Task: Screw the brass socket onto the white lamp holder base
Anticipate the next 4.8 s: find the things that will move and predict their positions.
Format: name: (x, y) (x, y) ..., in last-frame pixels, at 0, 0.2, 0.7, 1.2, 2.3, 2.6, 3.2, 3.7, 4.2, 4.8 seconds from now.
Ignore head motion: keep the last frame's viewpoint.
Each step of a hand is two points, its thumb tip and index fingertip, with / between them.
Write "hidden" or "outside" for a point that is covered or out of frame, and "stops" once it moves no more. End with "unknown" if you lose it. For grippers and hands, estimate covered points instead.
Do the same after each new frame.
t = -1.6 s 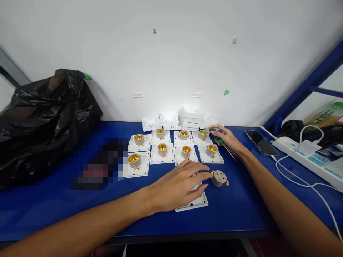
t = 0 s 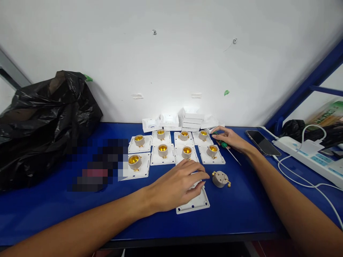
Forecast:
brass socket with grey ceramic body: (220, 179) (220, 179) (220, 179) (220, 179) (229, 176) (199, 167) (192, 181) (189, 187) stops
left hand: (205, 184)/(212, 180) (204, 184)/(211, 180) (205, 184)/(211, 182) (206, 186)/(212, 183) (228, 182)/(234, 180) (206, 172)/(207, 162) (195, 190)/(202, 178) (180, 227)/(204, 188) (194, 218)/(204, 182) (192, 201)/(205, 182)

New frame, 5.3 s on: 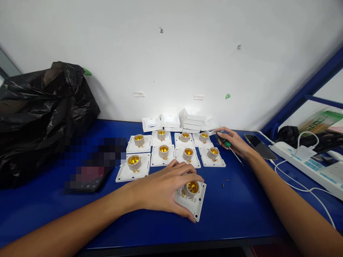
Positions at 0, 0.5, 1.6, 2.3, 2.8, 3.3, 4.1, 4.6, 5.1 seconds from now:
brass socket with grey ceramic body: (191, 188) (191, 186) (191, 181) (192, 175) (190, 178) (188, 180) stops
white square lamp holder base: (190, 197) (189, 194) (188, 187) stops
green-handled screwdriver: (230, 148) (215, 141) (209, 150) (209, 149) (210, 150) (210, 150) (209, 151) (211, 151) (212, 155)
left hand: (198, 225)/(206, 185) (198, 203)/(202, 177) (196, 193)/(195, 179) (197, 178)/(200, 173) (195, 184)/(198, 178) (190, 187)/(193, 181) (191, 168)/(189, 172) (194, 176)/(193, 174) (193, 194)/(191, 180)
right hand: (217, 132)/(213, 130) (222, 119)/(222, 117) (207, 138)/(212, 129) (208, 136)/(211, 128) (207, 136)/(210, 128) (207, 136)/(210, 129) (205, 137)/(208, 129) (206, 136)/(208, 129) (199, 146)/(199, 141)

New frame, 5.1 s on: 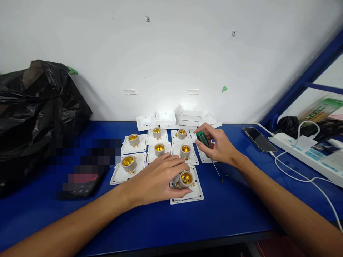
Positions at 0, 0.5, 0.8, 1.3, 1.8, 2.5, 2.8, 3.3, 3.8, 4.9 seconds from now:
green-handled screwdriver: (208, 151) (209, 152) (205, 142) (202, 140) (201, 140) (202, 138) (202, 138) (200, 137) (200, 138) (199, 140)
small dark screw: (222, 181) (219, 181) (198, 171) (189, 167) (187, 166) (185, 162) (185, 163) (182, 159) (182, 162) (182, 163)
left hand: (191, 192)/(188, 178) (193, 191)/(188, 179) (194, 184)/(193, 171) (190, 175)/(191, 166) (187, 168)/(188, 170) (184, 163)/(185, 166) (184, 163)/(183, 167) (182, 160)/(181, 163) (182, 161)/(180, 164) (181, 164)/(181, 167)
right hand: (195, 143)/(195, 137) (196, 138)/(197, 133) (202, 124)/(205, 121) (204, 120)/(207, 120) (204, 120)/(207, 121) (206, 120)/(211, 120) (205, 120)/(210, 121) (204, 121)/(211, 120) (204, 121)/(210, 119) (203, 123)/(208, 121)

